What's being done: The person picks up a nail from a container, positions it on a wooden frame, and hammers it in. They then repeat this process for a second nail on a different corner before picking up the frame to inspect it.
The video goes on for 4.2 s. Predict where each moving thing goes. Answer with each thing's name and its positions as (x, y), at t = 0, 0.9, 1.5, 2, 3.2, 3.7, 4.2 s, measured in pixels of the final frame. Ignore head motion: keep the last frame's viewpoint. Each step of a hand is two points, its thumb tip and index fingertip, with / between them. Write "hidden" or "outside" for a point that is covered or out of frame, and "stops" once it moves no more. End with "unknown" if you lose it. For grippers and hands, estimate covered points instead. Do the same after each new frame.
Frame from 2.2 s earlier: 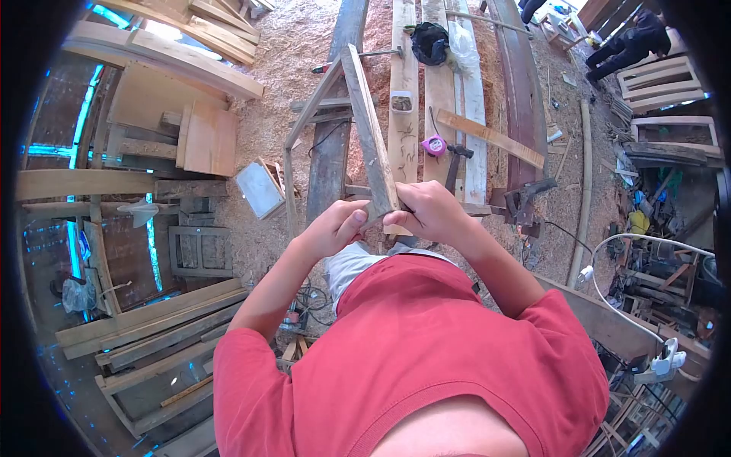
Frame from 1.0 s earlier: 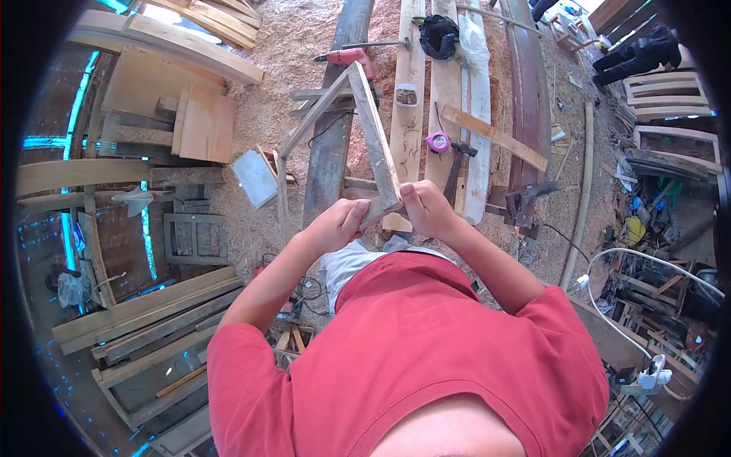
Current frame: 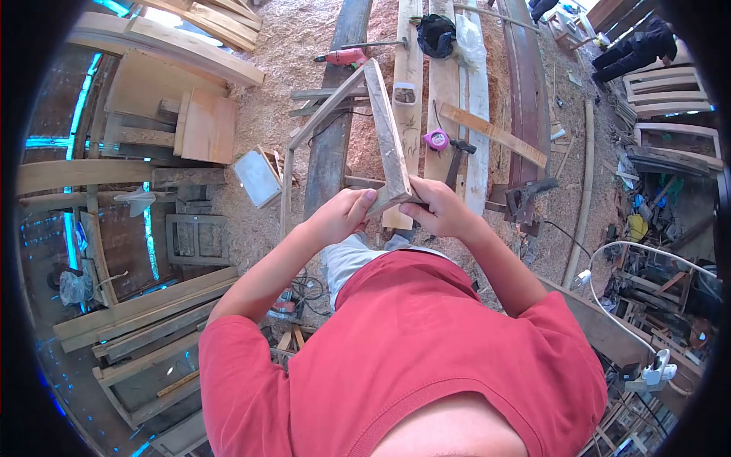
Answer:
gray wooden frame: (347, 149) (323, 138) (367, 114) (371, 108) (355, 113) stops
ball-peen hammer with dark handle: (456, 163) (456, 163) (455, 169) (456, 167) (444, 213) (445, 216) (437, 213)
left hand: (375, 189)/(368, 218) (374, 190)/(364, 196) (401, 187)/(383, 185) (399, 175)/(383, 180) stops
right hand: (403, 211)/(398, 190) (418, 184)/(413, 168) (439, 194)/(454, 190) (442, 195)/(456, 189) (460, 246)/(460, 265) stops

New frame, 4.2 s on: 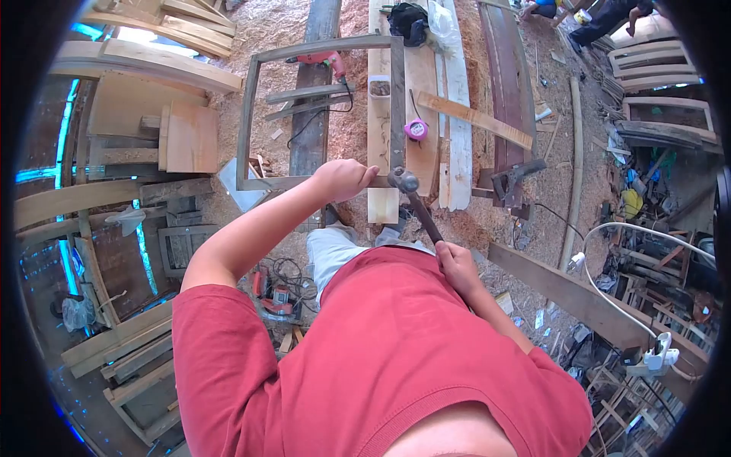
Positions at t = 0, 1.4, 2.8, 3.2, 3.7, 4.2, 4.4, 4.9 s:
gray wooden frame: (324, 113) (327, 161) (287, 200) (288, 185) (307, 156) (314, 147) stops
ball-peen hammer with dark handle: (418, 207) (440, 181) (428, 167) stops
left hand: (375, 171)/(356, 183) (356, 156)/(340, 176) (304, 194)/(309, 224) (309, 187)/(318, 207) (327, 173)/(329, 188) (339, 167)/(337, 183) stops
right hand: (438, 243)/(440, 260) (441, 206)/(443, 218) (333, 198)/(333, 192) (359, 155)/(357, 160) (379, 101)/(382, 101) (374, 91)/(377, 90) (376, 90)/(378, 91) (379, 86)/(380, 81)

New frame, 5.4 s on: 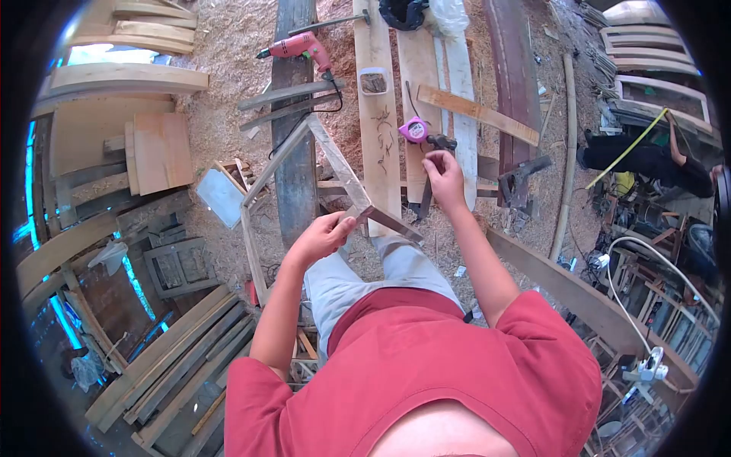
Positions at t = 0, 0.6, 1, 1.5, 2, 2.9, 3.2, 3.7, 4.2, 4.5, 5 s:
gray wooden frame: (306, 203) (330, 166) (357, 158) (363, 159) (356, 153) (358, 161) (356, 159) (355, 163) stops
small metal nail: (426, 159) (464, 210) (474, 226) (477, 228) (476, 224) (478, 225) (470, 225) (467, 226) (465, 227) (469, 230) (474, 226)
left hand: (353, 218)/(350, 233) (412, 240)/(392, 219) (425, 245)/(402, 228) (430, 243)/(412, 224) (420, 242)/(399, 224) (422, 243)/(403, 225) (422, 242)/(403, 224) (423, 245)/(404, 226) (417, 251)/(401, 229) (419, 251)/(402, 231) (418, 241)/(400, 223)
right hand: (425, 160)/(426, 158) (462, 214)/(463, 211) (473, 228)/(474, 227) (476, 231)/(476, 229) (476, 226)/(478, 224) (477, 228)/(478, 226) (470, 229)/(472, 227) (466, 229)/(467, 226) (464, 228)/(466, 226) (468, 233)/(469, 231) (474, 229)/(474, 227)

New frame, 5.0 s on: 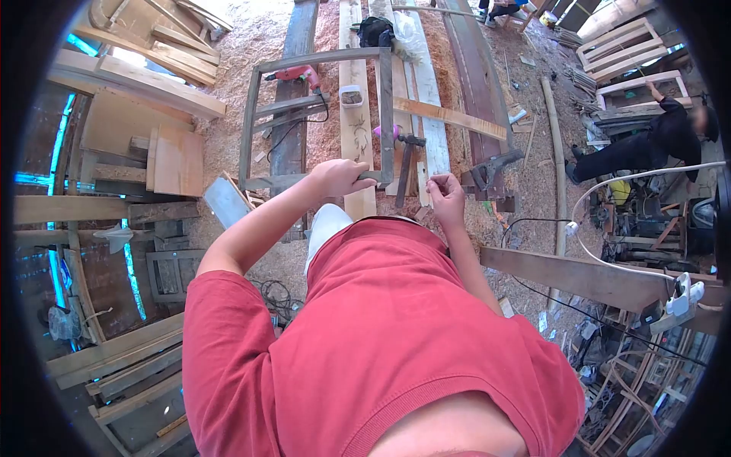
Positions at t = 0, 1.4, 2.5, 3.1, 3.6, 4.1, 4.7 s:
gray wooden frame: (320, 119) (321, 115) (321, 114) (321, 112) (330, 105) (335, 103) (332, 98)
ball-peen hammer with dark handle: (405, 167) (405, 167) (405, 167) (405, 167) (405, 167) (415, 144) (419, 134)
small metal nail: (431, 179) (392, 164) (390, 163) (387, 161) (393, 162) (393, 160) (393, 154)
left hand: (373, 184)/(359, 174) (379, 177)/(364, 169) (384, 173)/(385, 159) (388, 169)/(387, 161) (391, 168)/(390, 164) (391, 164)/(390, 161) (390, 159)/(390, 156)
right hand: (430, 182)/(431, 180) (394, 165)/(398, 165) (397, 164)/(399, 162) (396, 167)/(394, 163) (403, 185)/(411, 181) (403, 187)/(413, 182) (407, 172)/(420, 167)

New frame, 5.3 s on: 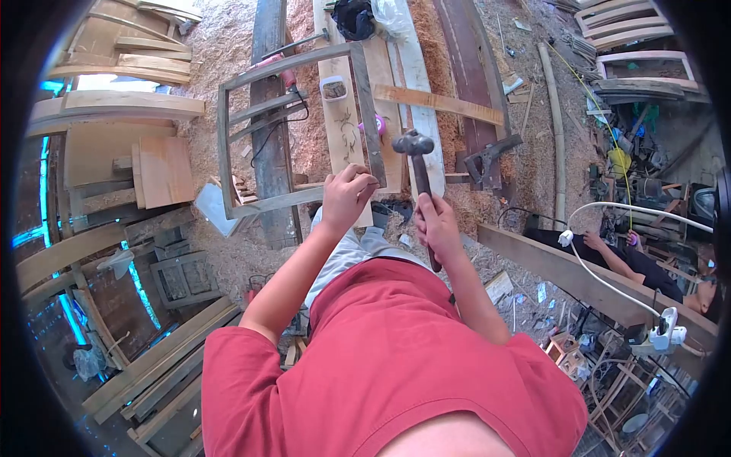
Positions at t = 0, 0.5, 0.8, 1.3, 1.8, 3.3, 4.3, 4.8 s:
ball-peen hammer with dark handle: (420, 177) (373, 224) (363, 226) (363, 230) (366, 229) (391, 177) (390, 257) (368, 279)
left hand: (376, 187)/(374, 185) (374, 190)/(371, 186) (372, 190)/(370, 186) (374, 190)/(371, 186) (373, 190)/(371, 187) (361, 200)/(341, 190) stops
right hand: (421, 195)/(418, 210) (418, 231)/(420, 245) (410, 230)/(412, 246) (412, 229)/(412, 244) (412, 229)/(411, 246) (382, 182)/(393, 177) (416, 233)/(417, 251) (410, 232)/(410, 255)

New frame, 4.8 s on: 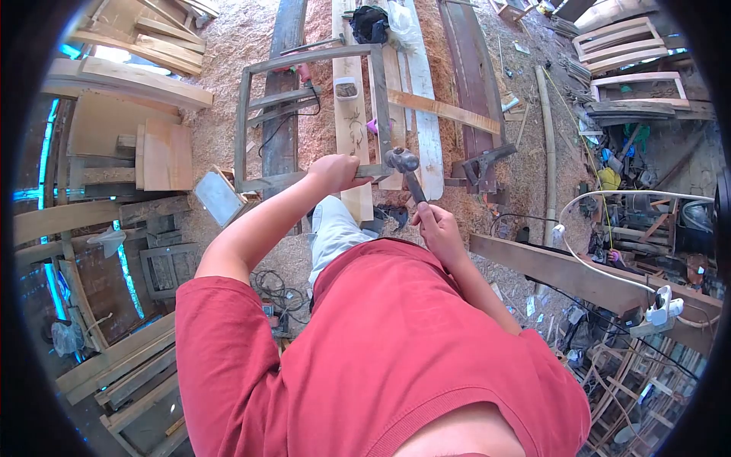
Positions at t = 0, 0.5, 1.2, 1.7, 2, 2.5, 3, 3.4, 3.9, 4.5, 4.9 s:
ball-peen hammer with dark handle: (412, 183) (421, 178) (412, 185) (414, 179) (407, 185) (425, 182) (417, 191) (421, 177) (427, 185) (402, 189) (421, 189)

